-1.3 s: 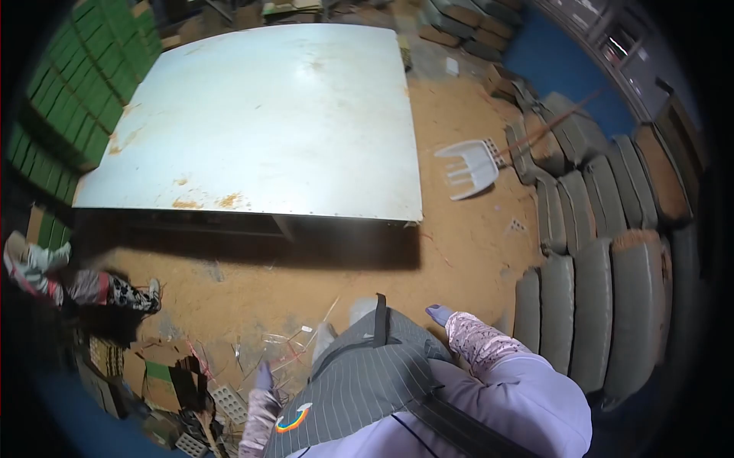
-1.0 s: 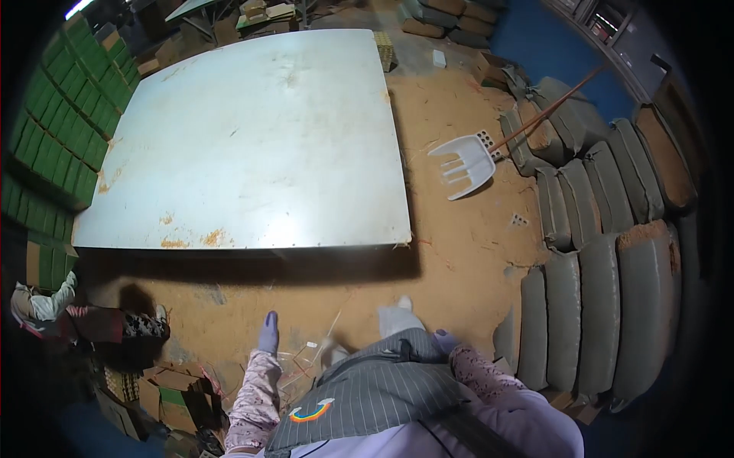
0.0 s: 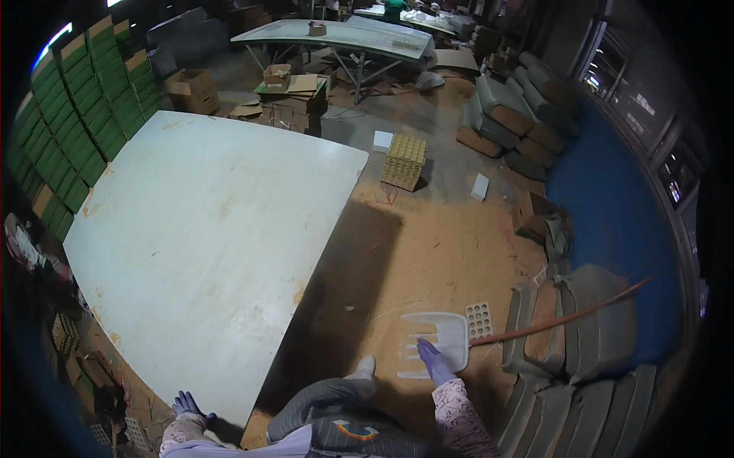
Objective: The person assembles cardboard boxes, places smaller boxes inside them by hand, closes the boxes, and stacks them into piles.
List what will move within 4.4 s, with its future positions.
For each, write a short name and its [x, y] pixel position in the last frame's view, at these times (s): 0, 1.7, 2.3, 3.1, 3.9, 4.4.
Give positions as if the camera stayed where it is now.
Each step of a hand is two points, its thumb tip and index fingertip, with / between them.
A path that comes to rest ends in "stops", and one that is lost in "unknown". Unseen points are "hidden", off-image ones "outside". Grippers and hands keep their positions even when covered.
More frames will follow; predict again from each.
green cardboard box with red ribbon: hidden [219, 123] [219, 123] [219, 123] [226, 152] [211, 139]
left hand: [218, 411]/[194, 394] [300, 152]/[299, 164] [209, 104]/[202, 108] [207, 127]/[203, 139] [215, 146]/[210, 157] [205, 139]/[202, 146]
right hand: [420, 351]/[418, 342] [288, 115]/[282, 121] [215, 102]/[216, 108] [235, 112]/[235, 116] [235, 144]/[237, 150] [221, 126]/[223, 134]

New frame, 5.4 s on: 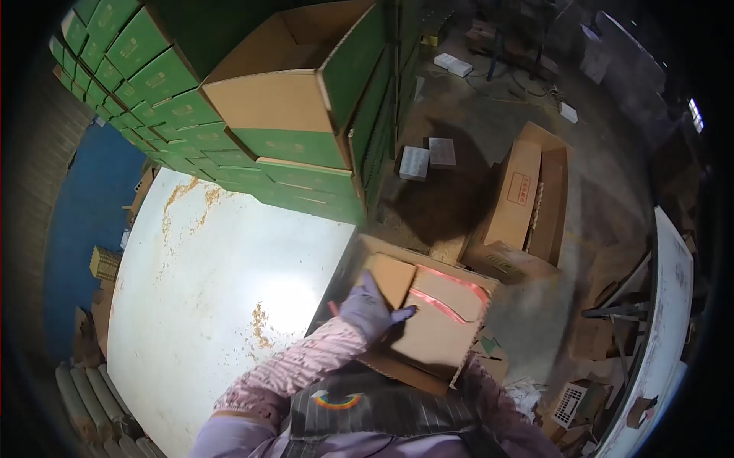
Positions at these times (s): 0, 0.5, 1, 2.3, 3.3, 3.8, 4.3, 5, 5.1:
green cardboard box with red ribbon: [419, 315] [254, 263] hidden hidden hidden hidden hidden hidden hidden
green cardboard box: hidden hidden hidden hidden outside outside outside outside [311, 0]
left hand: [414, 313]/[361, 273] [251, 265]/[224, 250] [381, 225]/[380, 196] [422, 173]/[416, 166] [434, 37]/[421, 33] unknown
right hand: [418, 321]/[407, 322] [290, 259]/[285, 261] [399, 277]/[403, 278] [492, 257]/[493, 263] [452, 43]/[446, 40] unknown

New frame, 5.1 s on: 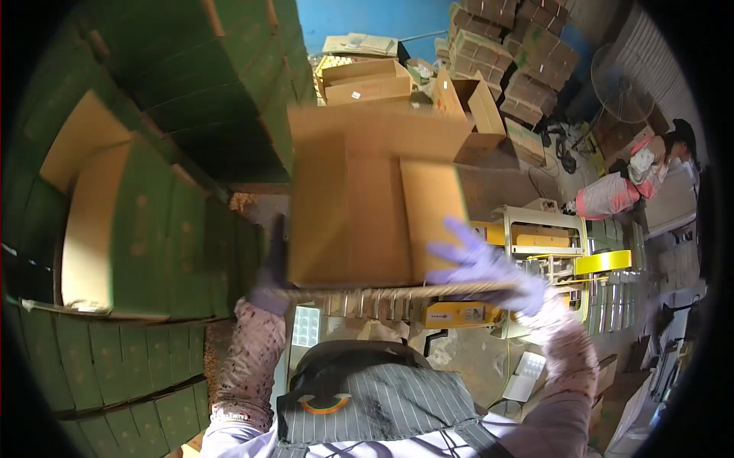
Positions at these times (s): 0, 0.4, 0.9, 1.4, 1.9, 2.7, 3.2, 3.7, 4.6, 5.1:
green cardboard box: [376, 212] [382, 273] [384, 260] [414, 247] hidden hidden hidden hidden hidden hidden
green cardboard box: [105, 223] [105, 223] [105, 223] [105, 223] [305, 215] [372, 273] [428, 268] [428, 268] hidden hidden
green cardboard box: [187, 246] [187, 246] [187, 246] [187, 246] [187, 246] [187, 246] [187, 246] [357, 240] [387, 271] [411, 265]
green cardboard box: hidden [217, 271] [217, 271] [217, 271] [217, 271] [217, 271] [217, 271] [217, 271] [217, 271] [192, 263]
left hand: [289, 248]/[295, 229] [361, 296]/[362, 285] [354, 285]/[354, 266] [344, 265]/[343, 250] [261, 257]/[267, 233] [350, 292]/[350, 273] [347, 264]/[348, 253] [299, 255]/[312, 245] [367, 285]/[363, 277] [284, 259]/[300, 245]
right hand: [459, 273]/[444, 225] [412, 319]/[402, 303] [396, 282]/[400, 256] [272, 287]/[250, 220] [428, 301]/[400, 271] [402, 277]/[406, 251] [248, 325]/[225, 267] [425, 296]/[408, 295] [410, 290]/[406, 268] [248, 352]/[215, 324]

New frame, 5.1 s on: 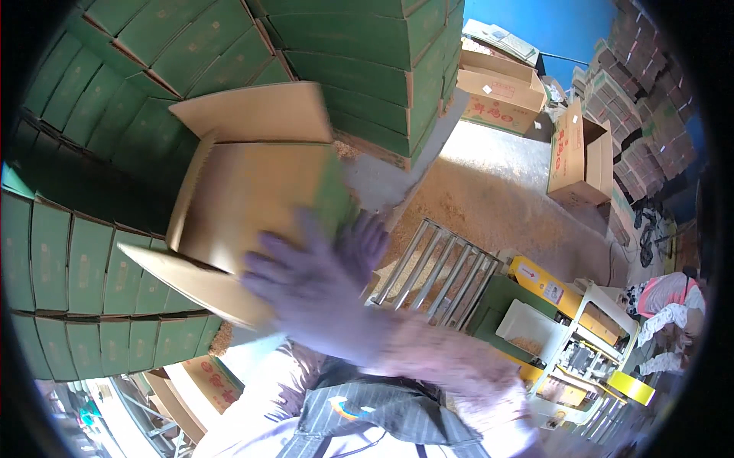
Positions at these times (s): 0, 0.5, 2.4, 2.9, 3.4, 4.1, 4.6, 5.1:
green cardboard box: [258, 206] [439, 290] [539, 305] hidden hidden hidden hidden hidden
green cardboard box: [311, 231] [311, 231] [442, 278] [485, 298] [511, 299] hidden hidden hidden
green cardboard box: [331, 244] [331, 244] [331, 244] [331, 244] [413, 263] [432, 286] [486, 310] hidden
green cardboard box: [344, 251] [344, 251] [344, 251] [344, 251] [344, 251] [344, 251] [344, 251] [446, 285]
left hand: [361, 232]/[383, 224] [395, 263]/[395, 261] [408, 255]/[412, 233] [456, 297]/[450, 272] [358, 266]/[373, 258] [397, 293]/[406, 274] [442, 318]/[444, 302] [381, 288]/[379, 290]
right hand: [285, 331]/[259, 287] [452, 339]/[445, 325] [462, 298]/[495, 282] [436, 297]/[446, 269] [454, 332]/[447, 318] [463, 297]/[476, 277] [319, 306]/[314, 277] [458, 345]/[454, 334]

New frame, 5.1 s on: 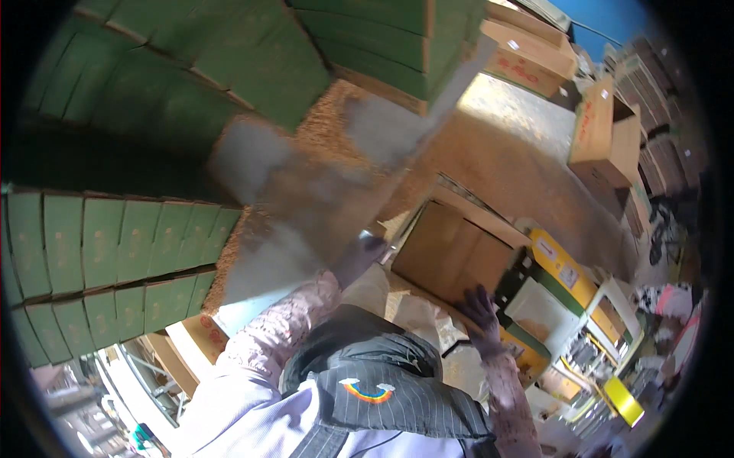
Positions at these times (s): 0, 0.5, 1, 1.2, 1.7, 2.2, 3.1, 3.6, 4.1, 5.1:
green cardboard box: [456, 252] [458, 248] [484, 273] [475, 266] hidden hidden hidden hidden hidden hidden
stack of green cardboard boxes: [115, 243] [115, 243] [115, 243] [115, 243] [115, 243] [128, 148] [229, 132] stops
green cardboard box: hidden hidden hidden hidden hidden hidden hidden hidden [476, 217] [486, 262]
left hand: [384, 247]/[382, 248] [420, 241]/[432, 218] [446, 245]/[462, 237] [375, 269]/[375, 256] [225, 254]/[209, 252] [255, 241]/[232, 235] [380, 300]/[403, 243] unknown
right hand: [463, 318]/[459, 305] [484, 268]/[509, 244] [454, 254]/[465, 227] [431, 255]/[431, 242] [315, 196]/[316, 177] [229, 153]/[233, 149] unknown

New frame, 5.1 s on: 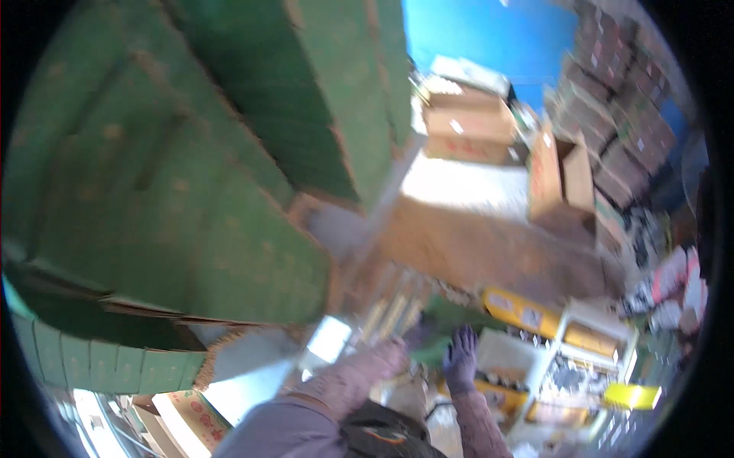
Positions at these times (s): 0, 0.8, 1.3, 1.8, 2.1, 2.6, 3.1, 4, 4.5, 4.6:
green cardboard box: [456, 332] outside hidden hidden hidden hidden hidden hidden hidden hidden
green cardboard box: hidden hidden [414, 331] [410, 325] [456, 334] hidden hidden hidden hidden hidden
green cardboard box: hidden hidden hidden hidden hidden [22, 180] [413, 312] [453, 335] hidden hidden
green cardboard box: hidden hidden hidden hidden hidden [97, 167] [97, 167] [97, 167] [83, 161] [197, 166]
left hand: [426, 329]/[434, 322] [73, 129]/[105, 44] [384, 310]/[380, 301] [388, 326]/[389, 306] [441, 323]/[444, 311] [185, 182]/[186, 128] [367, 298]/[371, 297] [438, 324]/[443, 317] [239, 279]/[261, 232] [250, 274]/[273, 230]

